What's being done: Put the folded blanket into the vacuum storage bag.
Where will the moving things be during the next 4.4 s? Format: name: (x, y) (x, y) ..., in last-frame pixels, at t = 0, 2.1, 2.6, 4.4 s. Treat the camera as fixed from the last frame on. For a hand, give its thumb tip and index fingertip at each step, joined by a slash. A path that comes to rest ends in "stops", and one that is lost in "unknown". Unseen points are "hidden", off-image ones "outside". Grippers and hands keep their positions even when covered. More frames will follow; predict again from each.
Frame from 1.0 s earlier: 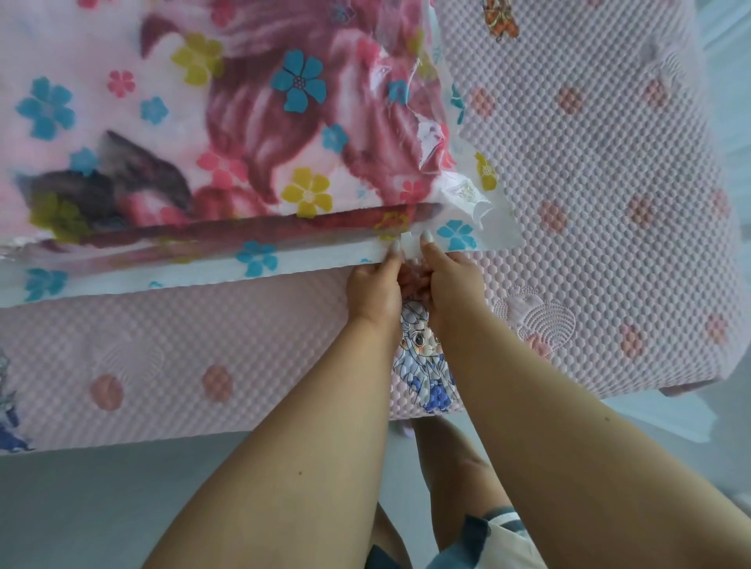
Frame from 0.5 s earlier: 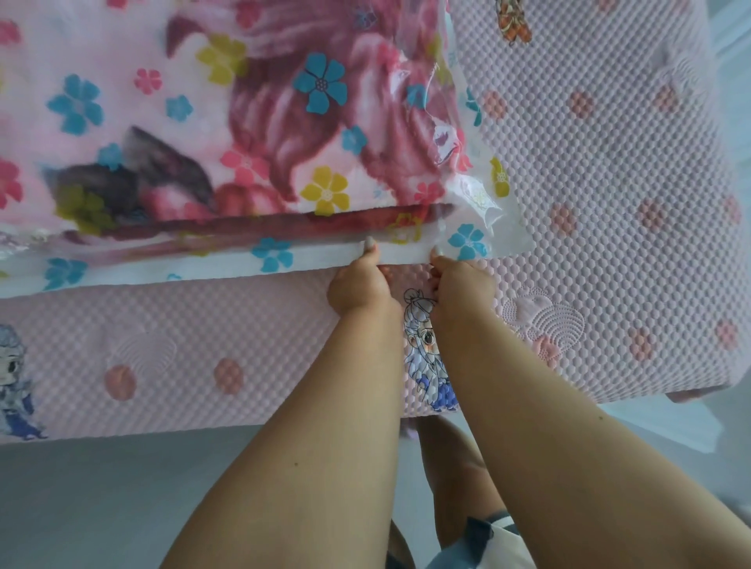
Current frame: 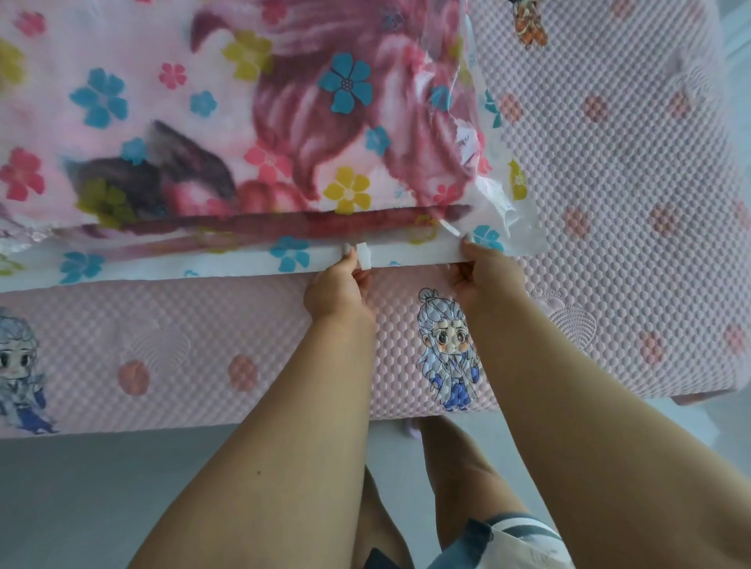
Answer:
right hand: (454, 237)/(460, 240) (423, 247)/(431, 255) (448, 243)/(451, 254) (492, 238)/(482, 260)

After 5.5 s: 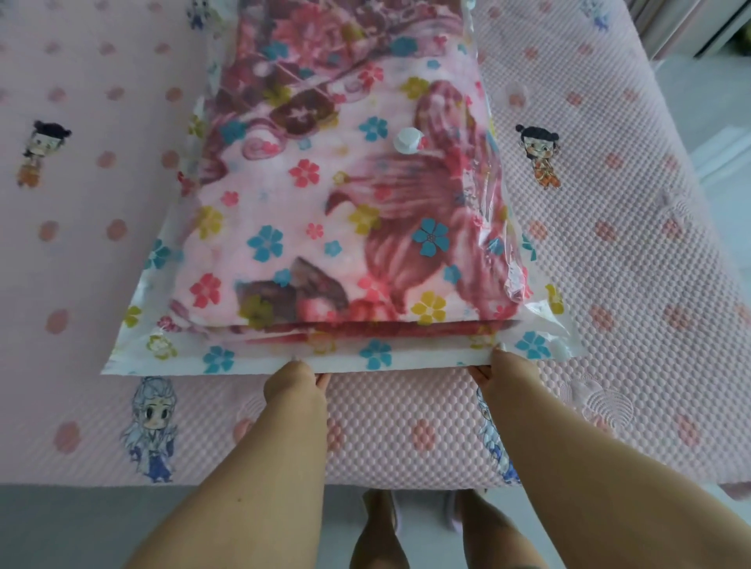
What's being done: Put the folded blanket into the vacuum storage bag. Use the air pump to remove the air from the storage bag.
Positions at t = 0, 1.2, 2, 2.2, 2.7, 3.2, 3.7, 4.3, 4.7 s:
floral vacuum storage bag with folded blanket: (346, 176) (347, 180) (284, 165) stops
left hand: (304, 359)/(297, 359) (344, 256)/(351, 303) outside/(750, 44) outside outside outside outside outside outside
right hand: (487, 342)/(487, 339) (532, 281)/(525, 306) outside outside outside outside outside outside outside

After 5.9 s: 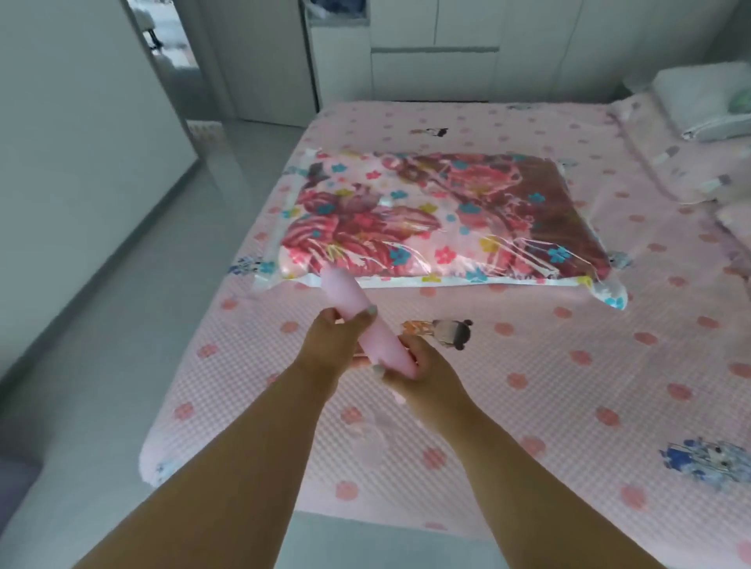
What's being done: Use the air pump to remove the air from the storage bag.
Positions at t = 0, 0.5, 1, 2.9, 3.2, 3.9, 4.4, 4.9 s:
floral vacuum storage bag with folded blanket: (434, 217) (434, 217) (434, 217) (379, 207) (353, 191) (359, 189) stops
pink hand air pump: (367, 323) (205, 279) (164, 218) (325, 206) (303, 204) (331, 209) stops
white round valve cap: (389, 207) (389, 207) (389, 207) (389, 207) (389, 207) (360, 219) (361, 228) (357, 228)
left hand: (373, 309)/(362, 316) (176, 261)/(188, 271) (82, 211)/(86, 222) (282, 198)/(278, 205) (267, 189)/(257, 191) (330, 179)/(332, 186) (339, 186)/(340, 193) (336, 183)/(338, 192)
right hand: (373, 367)/(385, 349) (184, 313)/(203, 294) (130, 233)/(148, 226) (290, 195)/(309, 199) (270, 192)/(285, 196) (335, 184)/(346, 194) (347, 196)/(358, 202) (346, 198)/(355, 199)

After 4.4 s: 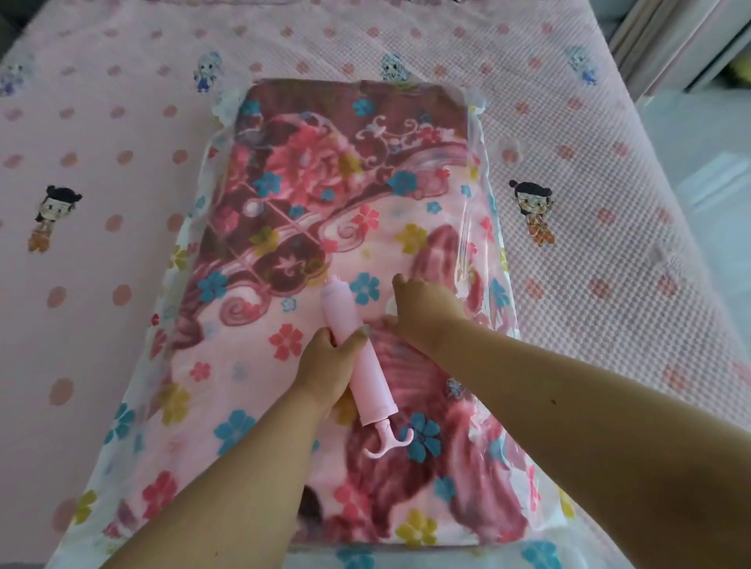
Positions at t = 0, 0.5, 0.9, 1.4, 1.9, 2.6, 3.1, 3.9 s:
pink hand air pump: (360, 358) (357, 362) (357, 365) (357, 365) (357, 364) (398, 354) (429, 353) (423, 259)
white round valve cap: (394, 307) (371, 311) (366, 314) (375, 315) (388, 318) (543, 333) hidden hidden
left hand: (363, 327)/(350, 336) (362, 331)/(352, 339) (364, 332)/(354, 342) (363, 333)/(353, 342) (362, 332)/(351, 342) (407, 318)/(391, 340) (435, 310)/(425, 336) (306, 280)/(338, 308)
right hand: (387, 309)/(403, 287) (406, 304)/(391, 294) (399, 313)/(384, 295) (399, 311)/(386, 292) (415, 304)/(381, 307) (534, 319)/(537, 326) (533, 349)/(548, 318) (409, 270)/(426, 240)

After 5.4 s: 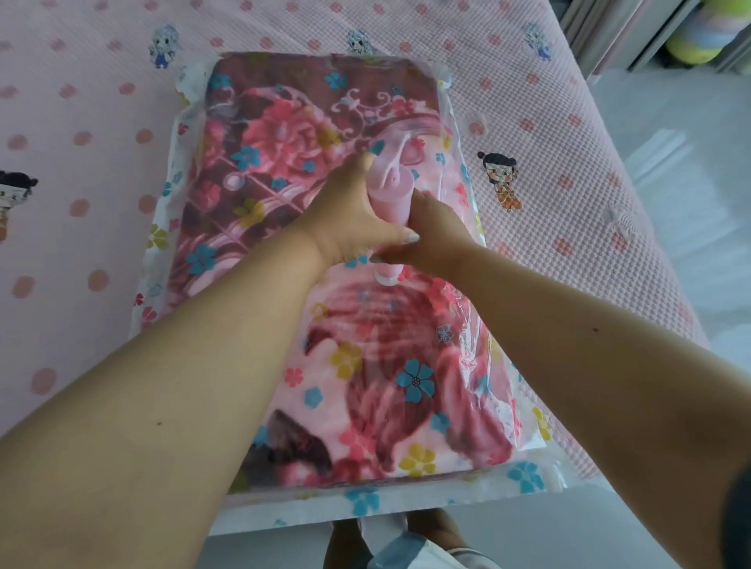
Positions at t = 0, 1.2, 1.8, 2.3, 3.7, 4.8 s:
pink hand air pump: (391, 205) (385, 207) (406, 196) (387, 204) (392, 210) (393, 308)
left hand: (409, 233)/(390, 168) (392, 224)/(384, 170) (369, 290)/(363, 271) (384, 286)/(371, 255) (353, 255)/(355, 237) (390, 271)/(436, 311)
right hand: (376, 260)/(387, 220) (387, 264)/(383, 222) (384, 253)/(394, 214) (359, 261)/(382, 213) (373, 245)/(390, 203) (391, 322)/(392, 314)

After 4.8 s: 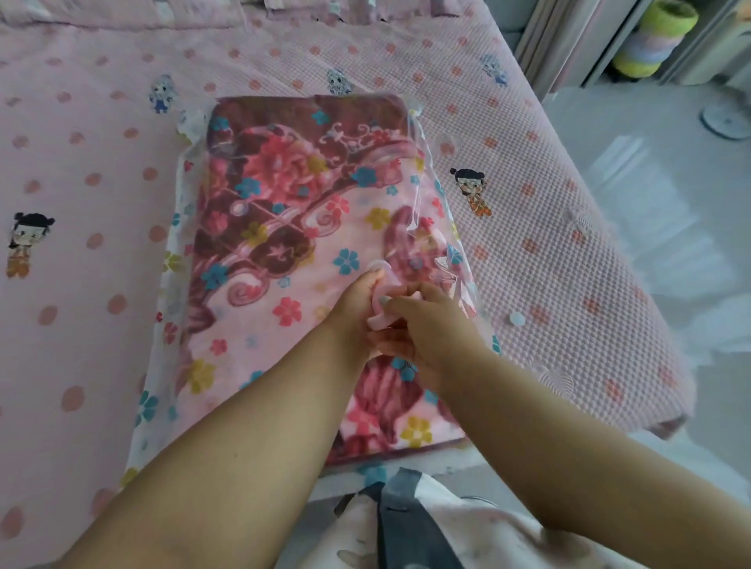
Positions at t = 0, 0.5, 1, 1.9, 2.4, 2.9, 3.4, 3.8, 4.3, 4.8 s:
pink hand air pump: (385, 297) (400, 301) (382, 211) (384, 196) (384, 180) (384, 183) (379, 192) (384, 187) (389, 170) (380, 198)
left hand: (380, 270)/(418, 295) (382, 283)/(423, 307) (402, 214)/(386, 191) (400, 211)/(392, 184) (398, 203)/(384, 174) (396, 202)/(383, 173) (393, 202)/(382, 170) (399, 206)/(389, 168) (401, 207)/(392, 169) (394, 211)/(387, 176)
right hand: (384, 306)/(384, 300) (412, 286)/(398, 309) (350, 120)/(394, 78) (377, 118)/(379, 113) (378, 54)/(391, 49) (365, 62)/(373, 65) (368, 116)/(374, 104) (375, 94)/(400, 84) outside (370, 113)/(379, 112)

